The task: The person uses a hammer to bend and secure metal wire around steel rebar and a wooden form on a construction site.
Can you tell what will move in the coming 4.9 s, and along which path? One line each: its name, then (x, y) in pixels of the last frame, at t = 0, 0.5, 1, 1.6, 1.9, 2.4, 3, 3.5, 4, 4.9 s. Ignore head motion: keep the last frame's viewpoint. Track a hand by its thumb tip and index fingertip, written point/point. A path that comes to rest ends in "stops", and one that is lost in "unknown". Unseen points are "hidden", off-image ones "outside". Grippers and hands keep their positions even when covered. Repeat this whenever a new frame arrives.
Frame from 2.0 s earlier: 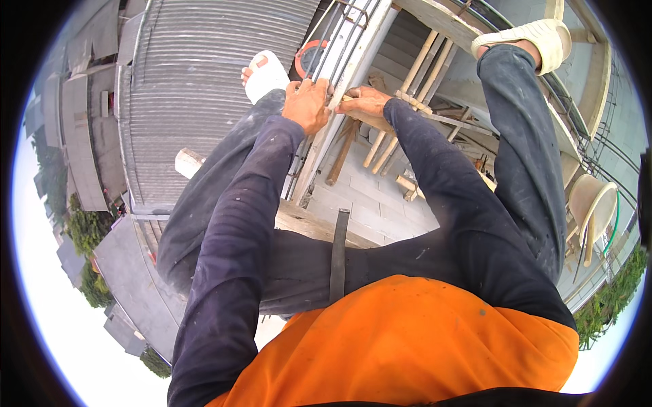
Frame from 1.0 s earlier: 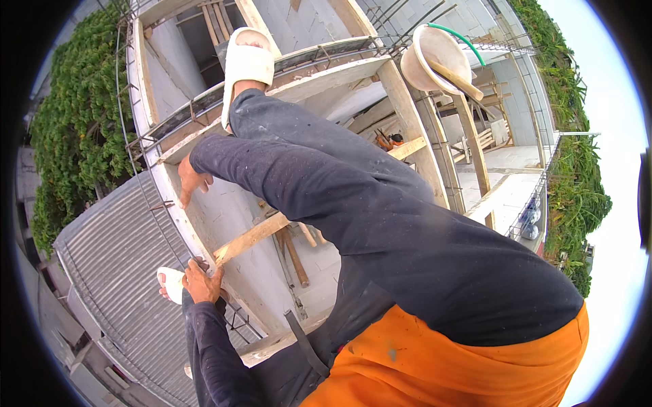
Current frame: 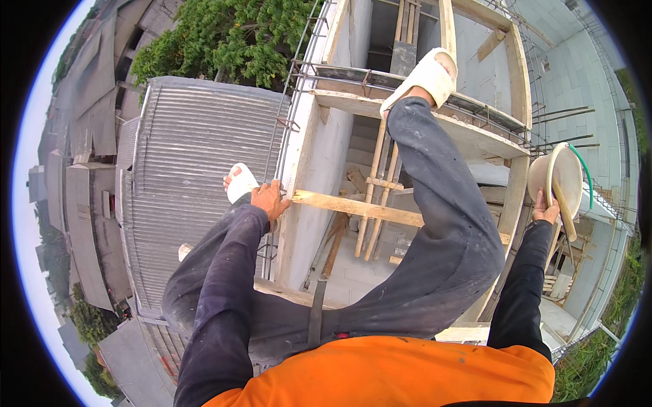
white bucket with green handle: (557, 183) (498, 76) (339, 54) (339, 55) (337, 56) (339, 54) (338, 60) stops
wooden-handled hatchet hammer: (563, 209) (563, 209) (563, 209) (382, 58) (371, 61) (425, 52) (542, 127) (546, 136) (545, 134) (552, 141)
left hand: (288, 202)/(277, 187) (284, 163)/(273, 149) (303, 71)/(290, 58) (294, 64)/(284, 53) (294, 62)/(283, 50) (298, 59)/(276, 49) (325, 52)/(329, 51) (335, 51)/(335, 49) (341, 56)/(334, 56) (325, 77)/(328, 76)
right hand: (552, 197)/(546, 190) (524, 124)/(518, 125) (374, 74)/(376, 79) (401, 30)/(410, 24) (380, 55)/(396, 41) (471, 88)/(463, 85) (469, 147)/(471, 133) (470, 143)/(474, 132) (473, 137)/(474, 127) (473, 136)/(474, 128)

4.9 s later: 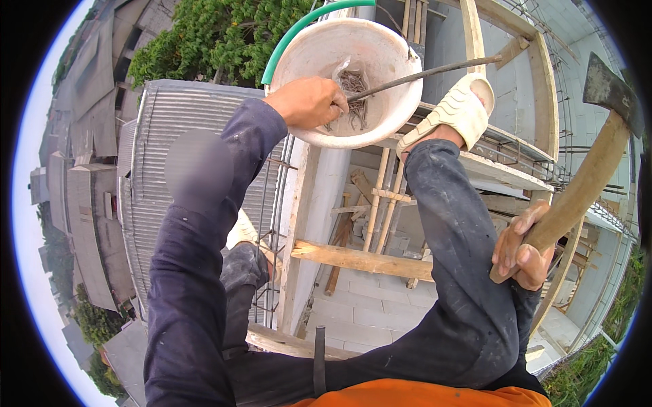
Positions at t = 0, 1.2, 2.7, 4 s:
white bucket with green handle: (346, 81) hidden (369, 95) (359, 91)
wooden-handled hatchet hammer: (581, 183) (345, 59) (285, 131) (282, 128)
left hand: (332, 109)/(337, 105) (330, 71)/(346, 32) (304, 92)/(296, 82) (300, 91)/(295, 81)
right hand: (526, 248)/(524, 217) (395, 158)/(414, 104) (396, 74)/(387, 73) (363, 80)/(366, 75)

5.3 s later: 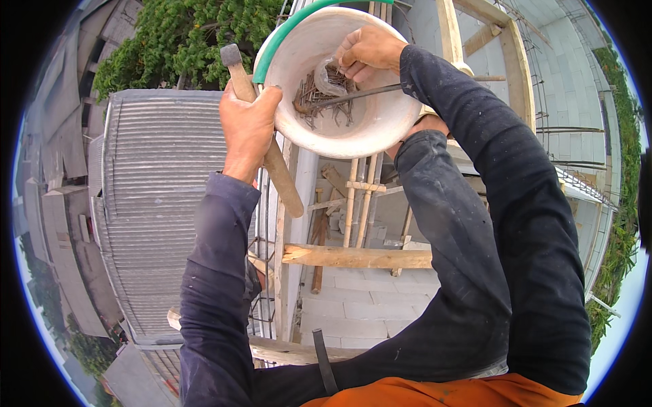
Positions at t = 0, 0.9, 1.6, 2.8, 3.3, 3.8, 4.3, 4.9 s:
right hand: (342, 60)/(339, 58) (331, 72)/(330, 69) (341, 68)/(335, 68) (333, 57)/(331, 57) (332, 50)/(331, 51) (336, 75)/(330, 75) (330, 77)/(329, 72) (333, 70)/(328, 66)

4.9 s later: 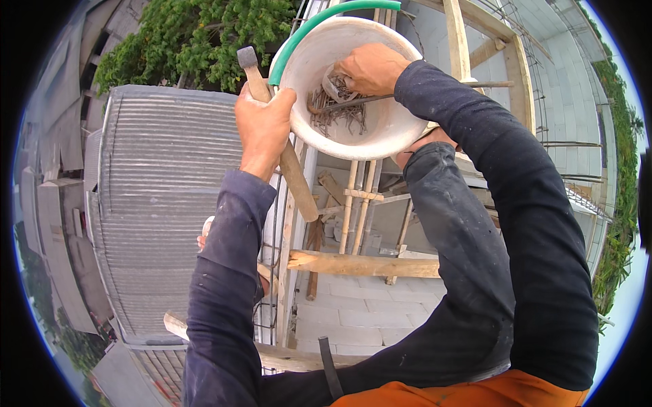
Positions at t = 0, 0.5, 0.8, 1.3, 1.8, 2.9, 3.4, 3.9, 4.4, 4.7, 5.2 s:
white bucket with green handle: (350, 90) (355, 86) (362, 94) (371, 99) (598, 176) (569, 227) (566, 231) (562, 227) stops
wooden-handled hatchet hammer: (277, 134) (281, 134) (283, 139) (276, 138) (390, 133) (119, 285) (130, 278) (134, 288) (142, 285) (220, 370) (441, 290)
left hand: (289, 91)/(281, 85) (293, 90)/(286, 84) (294, 86)/(286, 85) (280, 78)/(275, 75) (477, 6)/(440, 18) (99, 214)/(101, 217) (115, 208)/(116, 214) (119, 214)/(118, 222) (110, 226)/(118, 228) (66, 299)/(117, 286) (253, 286)/(312, 198)
right hand: (351, 78)/(346, 73) (373, 40)/(362, 48) (365, 1)/outside outside unknown

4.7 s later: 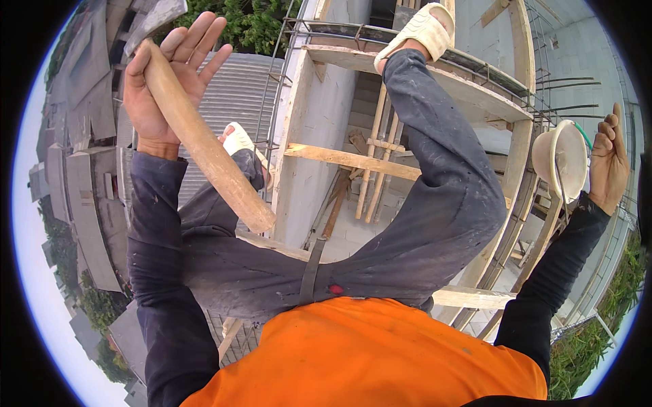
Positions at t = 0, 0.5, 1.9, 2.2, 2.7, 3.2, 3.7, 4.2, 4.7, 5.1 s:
wooden-handled hatchet hammer: (194, 127) (339, 74) (310, 121) (317, 77) (275, 74) (248, 97) (257, 116) (281, 101) (272, 116) (274, 120)
small bunch of nails: hidden hidden hidden (301, 103) (277, 93) (242, 117) (252, 131) hidden hidden hidden
left hand: (146, 54)/(181, 32) (228, 65)/(255, 20) (265, 98)/(299, 93) (285, 89)/(296, 79) (260, 85)/(264, 73) (231, 118)/(239, 113) (247, 133)/(252, 131) (263, 132)/(266, 132) (275, 138)/(278, 139) (265, 135)/(271, 133)
right hand: (615, 132)/(609, 105) (277, 37)/(270, 19) (315, 153)/(310, 125) (310, 123)/(312, 97) (271, 105)/(278, 82) (238, 115)/(243, 103) (247, 130)/(250, 119) (267, 116)/(276, 102) (261, 127)/(267, 118) (278, 132)/(279, 118)

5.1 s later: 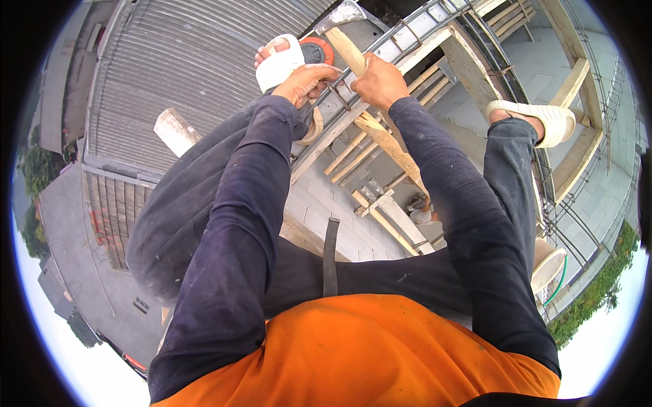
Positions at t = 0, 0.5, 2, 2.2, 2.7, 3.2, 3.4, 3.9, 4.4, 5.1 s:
wooden-handled hatchet hammer: (361, 65) (356, 64) (438, 82) (438, 80) (432, 79) (438, 73) (411, 55) (371, 59) (395, 51) (367, 48)
small bunch of nails: hidden hidden (353, 44) (351, 42) (347, 36) (342, 29) (386, 53) hidden hidden hidden
left hand: (336, 73)/(342, 74) (320, 70)/(327, 67) (371, 47)/(368, 42) (372, 50)/(367, 43) (368, 46)/(365, 38) (358, 30)/(357, 29) (382, 44)/(378, 46) (302, 74)/(303, 74) (323, 83)/(324, 88) (312, 76)/(307, 73)
right hand: (356, 84)/(364, 66) (356, 82)/(362, 65) (426, 83)/(429, 78) (424, 82)/(428, 78) (417, 83)/(422, 79) (419, 74)/(425, 68) (392, 65)/(396, 54) (356, 73)/(368, 54) (377, 59)/(389, 33) (369, 70)/(376, 39)

